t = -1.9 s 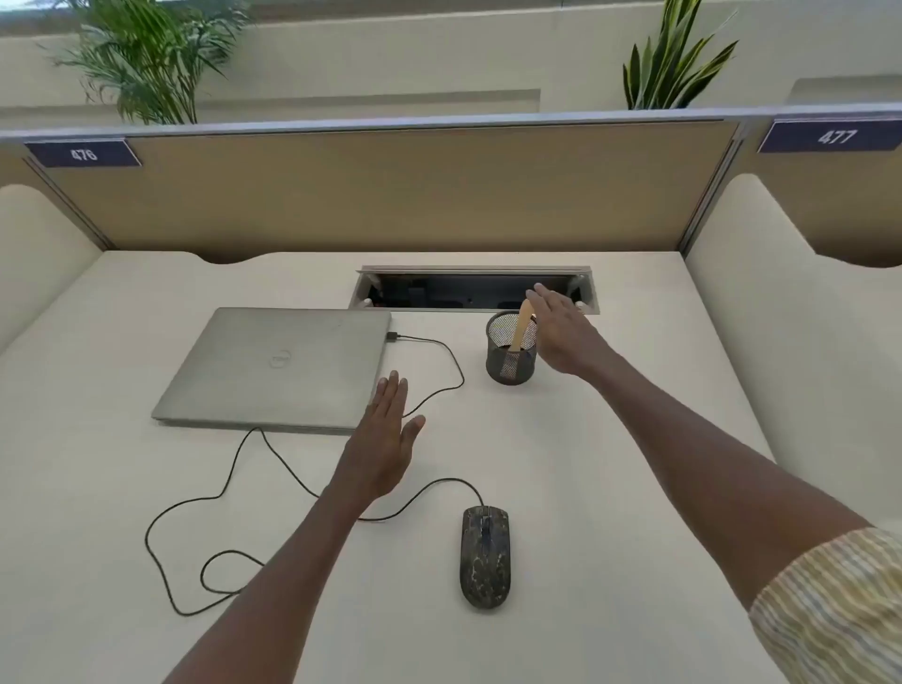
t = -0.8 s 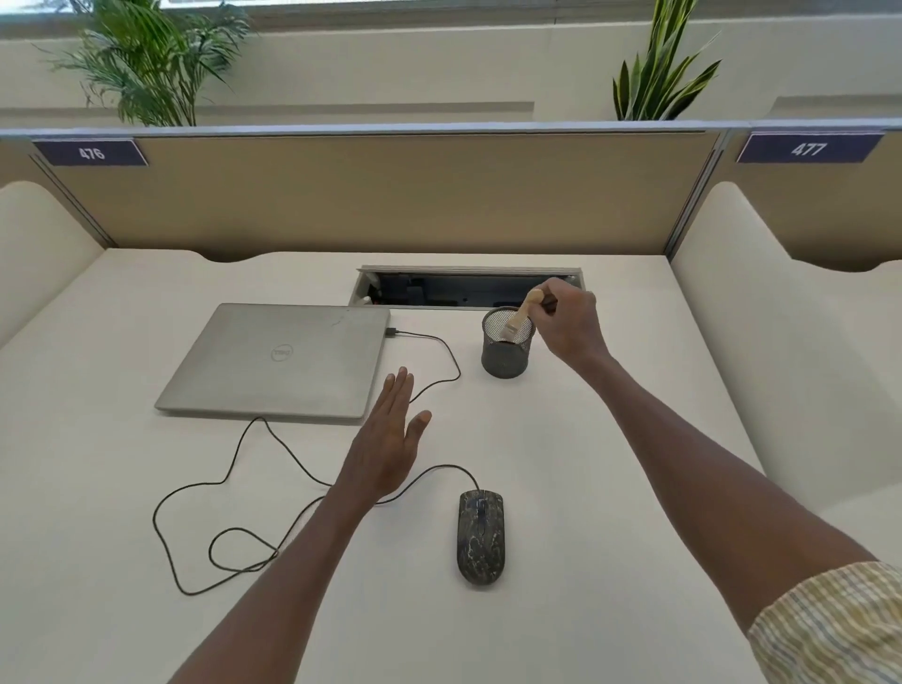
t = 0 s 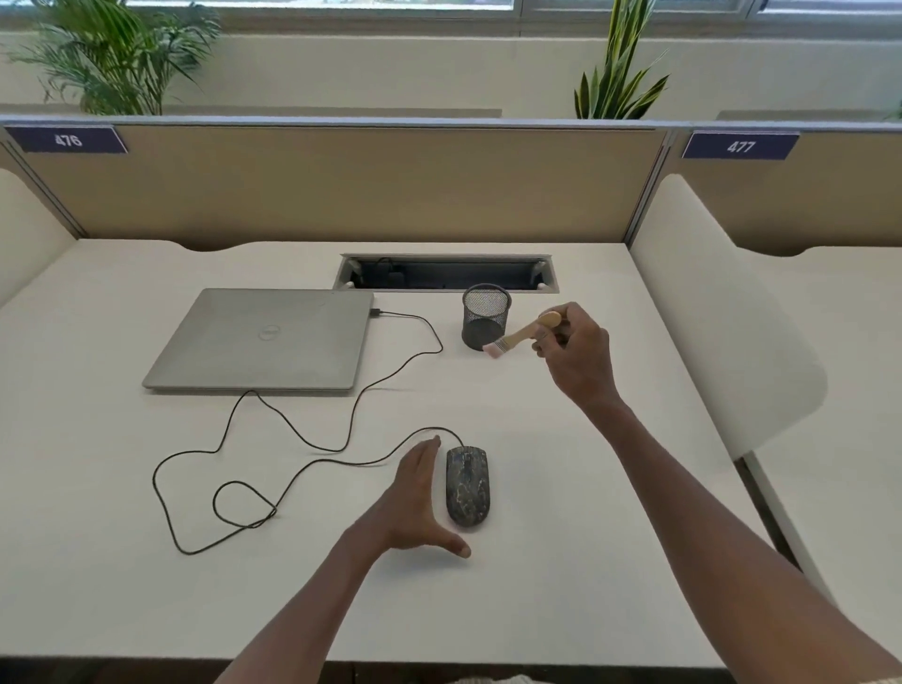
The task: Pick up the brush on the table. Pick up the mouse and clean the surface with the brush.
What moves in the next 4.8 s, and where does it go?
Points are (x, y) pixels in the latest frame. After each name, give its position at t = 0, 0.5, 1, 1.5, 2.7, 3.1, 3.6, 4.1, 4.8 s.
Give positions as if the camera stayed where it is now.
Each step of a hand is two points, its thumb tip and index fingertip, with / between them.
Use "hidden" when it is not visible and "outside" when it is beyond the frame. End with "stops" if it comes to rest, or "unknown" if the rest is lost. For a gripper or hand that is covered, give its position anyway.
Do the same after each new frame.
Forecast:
small wooden-handled brush: (521, 334) (531, 348) (527, 361) (517, 388) (404, 542) (234, 618) outside outside outside
dusty black wired mouse: (468, 485) (468, 485) (467, 484) (439, 491) (294, 628) outside outside outside outside
left hand: (475, 550)/(431, 437) (488, 535)/(441, 434) (485, 529)/(450, 439) (456, 542)/(426, 454) outside/(285, 538) outside/(149, 592) outside outside outside
right hand: (541, 328)/(546, 327) (550, 344)/(554, 342) (546, 357)/(549, 354) (544, 386)/(542, 379) (435, 544)/(438, 535) (241, 644)/(261, 616) outside outside outside

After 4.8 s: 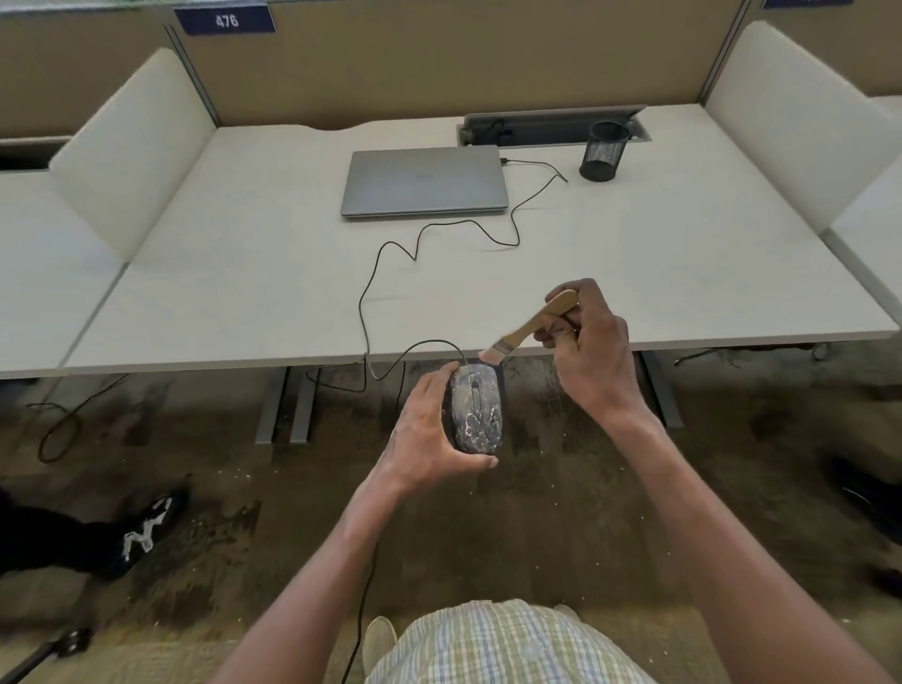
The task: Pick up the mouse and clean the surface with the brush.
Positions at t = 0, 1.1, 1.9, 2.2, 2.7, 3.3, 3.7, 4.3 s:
small wooden-handled brush: (530, 326) (535, 343) (531, 338) (537, 323) (529, 328) (528, 328) (528, 312) (505, 316)
left hand: (499, 460)/(452, 363) (498, 470)/(453, 366) (503, 468)/(456, 364) (507, 463)/(458, 360) (510, 465)/(457, 354) (506, 476)/(461, 356) (501, 469)/(463, 354) (492, 468)/(456, 351)
right hand: (558, 319)/(552, 300) (563, 335)/(552, 314) (558, 329)/(550, 310) (566, 315)/(562, 296) (558, 324)/(551, 300) (557, 321)/(548, 298) (562, 307)/(549, 283) (529, 304)/(523, 282)

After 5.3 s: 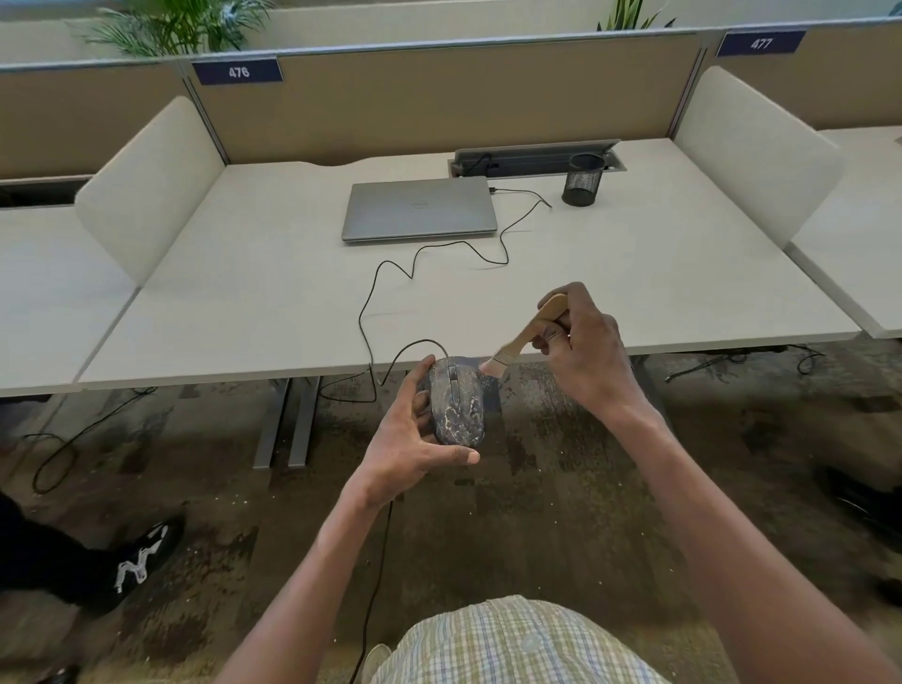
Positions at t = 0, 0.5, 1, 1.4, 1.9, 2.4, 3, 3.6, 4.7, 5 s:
small wooden-handled brush: (524, 336) (521, 331) (518, 329) (516, 333) (495, 320) (490, 329) (489, 318) (488, 337) (494, 328) (494, 327)
right hand: (551, 325)/(542, 307) (550, 320)/(540, 300) (542, 320)/(533, 301) (540, 325)/(531, 304) (518, 312)/(508, 292) (516, 319)/(499, 300) (513, 307)/(498, 287) (511, 321)/(489, 306) (521, 319)/(501, 304) (519, 316)/(500, 300)

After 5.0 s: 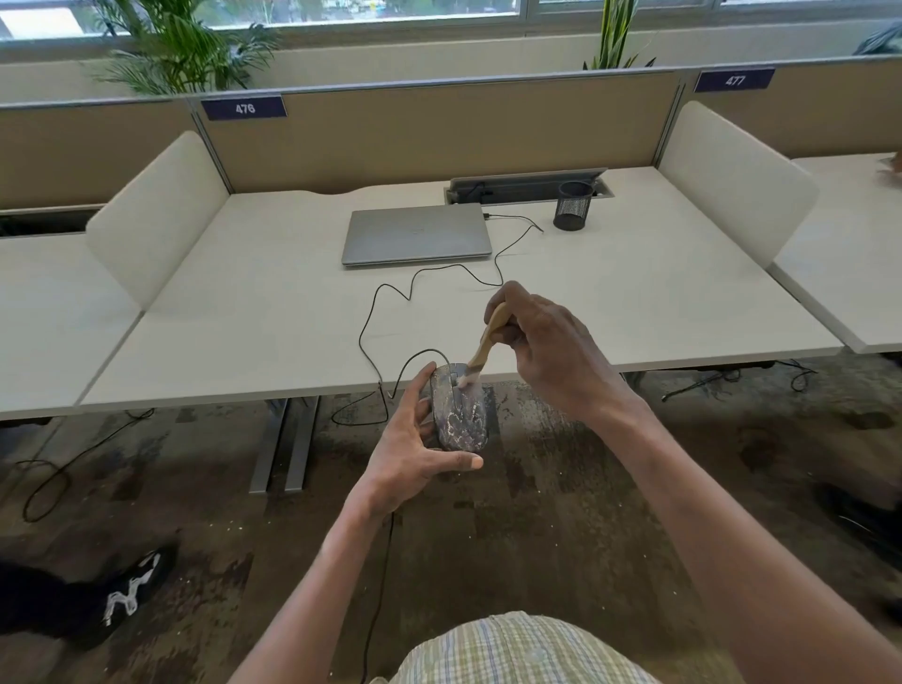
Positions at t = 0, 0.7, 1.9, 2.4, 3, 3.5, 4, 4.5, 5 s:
small wooden-handled brush: (488, 343) (501, 335) (500, 343) (488, 333) (485, 340) (493, 348) (503, 348) (507, 343) (508, 339)
dusty black wired mouse: (459, 409) (453, 411) (452, 415) (457, 416) (452, 409) (448, 407) (444, 405) stops
right hand: (511, 332)/(493, 317) (528, 325)/(514, 306) (530, 330)/(512, 314) (515, 318)/(492, 305) (511, 327)/(489, 315) (520, 335)/(503, 319) (529, 334)/(517, 319) (540, 333)/(528, 317) (542, 331)/(531, 314)

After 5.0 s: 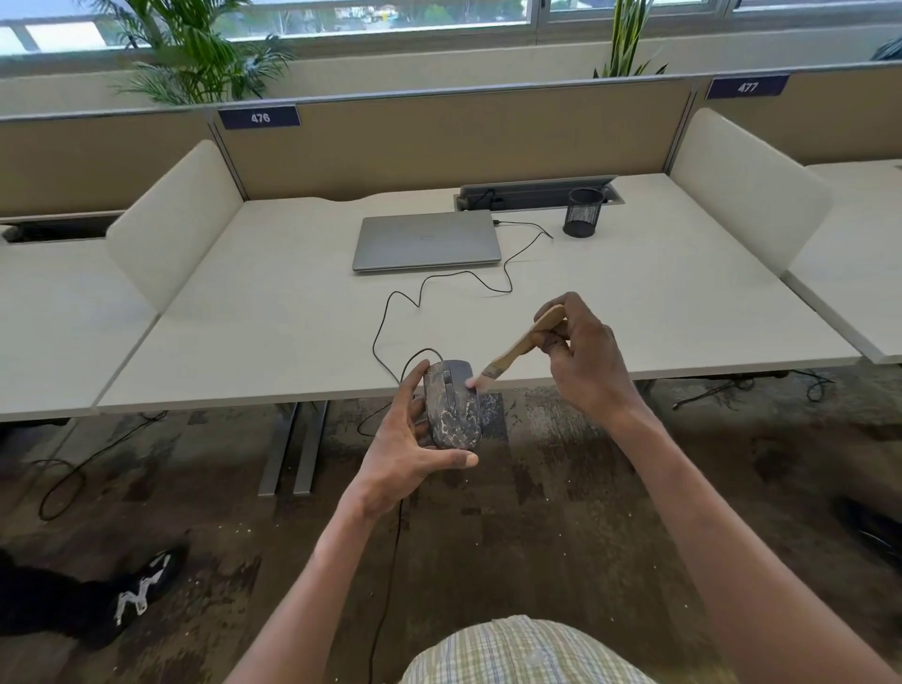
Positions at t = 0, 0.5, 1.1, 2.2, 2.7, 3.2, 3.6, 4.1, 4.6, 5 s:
small wooden-handled brush: (517, 347) (481, 349) (471, 356) (491, 347) (497, 329) (482, 331) (470, 322) (482, 324) (495, 322) (506, 336)
dusty black wired mouse: (451, 405) (453, 407) (455, 407) (451, 407) (452, 407) (458, 415) (458, 421) (454, 423) (454, 421) (453, 415)
left hand: (486, 464)/(437, 360) (488, 464)/(437, 360) (489, 466)/(438, 360) (485, 465)/(435, 362) (485, 467)/(438, 361) (487, 478)/(442, 367) (484, 484)/(441, 371) (482, 487)/(439, 373) (482, 487)/(438, 374) (483, 477)/(437, 368)
right hand: (551, 338)/(540, 322) (504, 338)/(489, 321) (492, 349)/(474, 331) (515, 337)/(502, 319) (517, 323)/(511, 304) (500, 315)/(489, 293) (484, 305)/(478, 285) (496, 308)/(491, 286) (519, 308)/(506, 287) (528, 320)/(517, 302)

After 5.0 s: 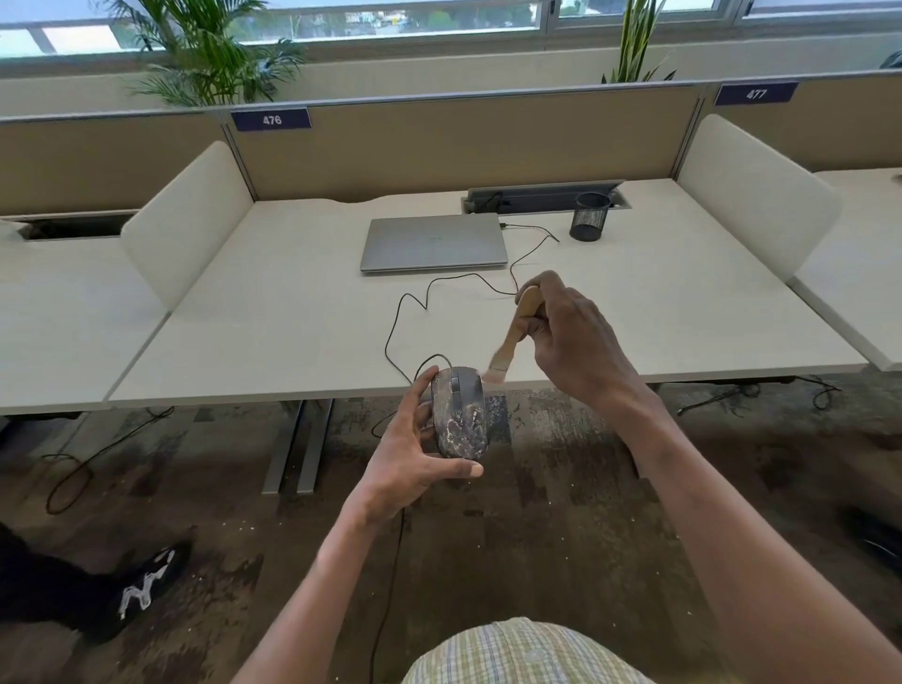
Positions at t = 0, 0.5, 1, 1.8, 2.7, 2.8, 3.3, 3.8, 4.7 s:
small wooden-handled brush: (513, 336) (521, 337) (510, 325) (500, 348) (516, 347) (511, 340) (519, 337) (527, 341) (539, 346)
left hand: (488, 475)/(444, 367) (496, 470)/(447, 365) (503, 468)/(454, 360) (503, 469)/(455, 360) (495, 468)/(451, 363) (499, 467)/(452, 361) (496, 458)/(447, 356) (486, 459)/(444, 359) (490, 469)/(447, 364)
right hand: (535, 321)/(524, 302) (545, 322)/(536, 306) (536, 311)/(525, 293) (529, 338)/(508, 318) (541, 337)/(530, 313) (537, 328)/(528, 307) (541, 327)/(536, 307) (546, 330)/(546, 313) (570, 336)/(561, 317)

